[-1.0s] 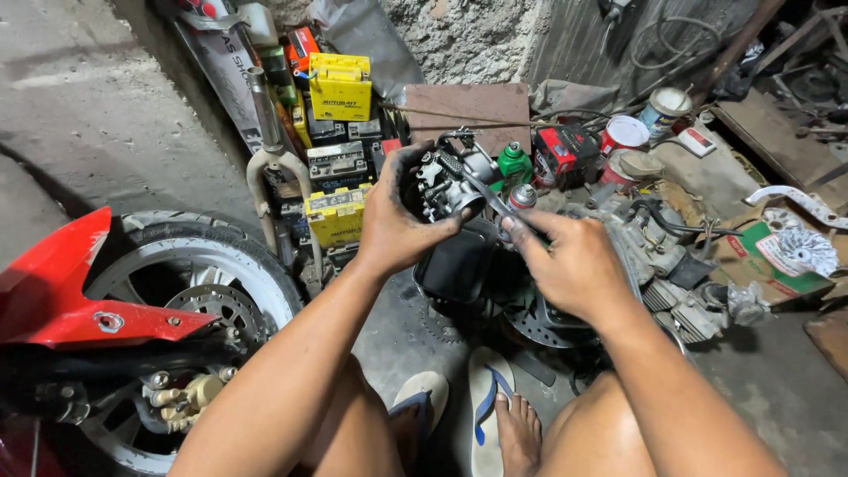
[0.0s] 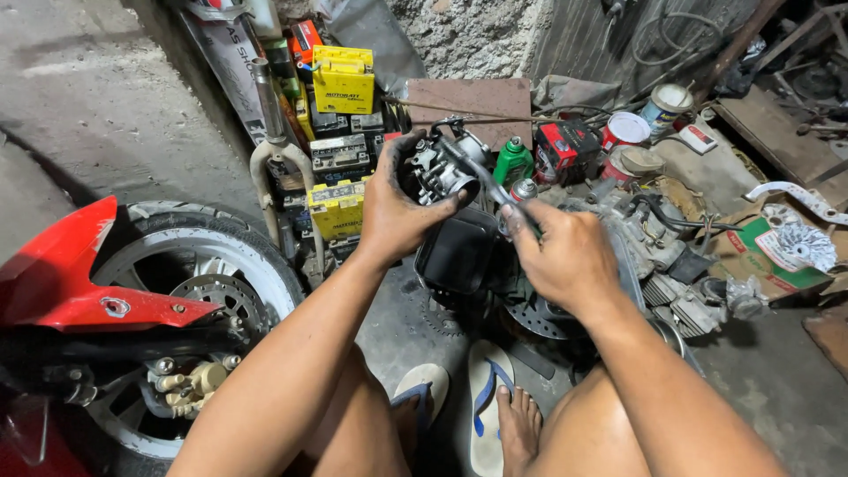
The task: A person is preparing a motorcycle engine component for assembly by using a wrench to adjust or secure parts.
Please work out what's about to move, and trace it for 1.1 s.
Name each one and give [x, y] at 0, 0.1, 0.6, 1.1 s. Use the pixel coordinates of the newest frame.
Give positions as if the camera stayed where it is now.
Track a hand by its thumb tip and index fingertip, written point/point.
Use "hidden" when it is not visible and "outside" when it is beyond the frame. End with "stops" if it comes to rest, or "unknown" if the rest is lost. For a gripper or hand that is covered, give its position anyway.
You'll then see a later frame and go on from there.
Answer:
right hand: [518, 222]/[517, 223] [514, 226]/[514, 230] [511, 229]/[509, 239] [513, 225]/[515, 248]

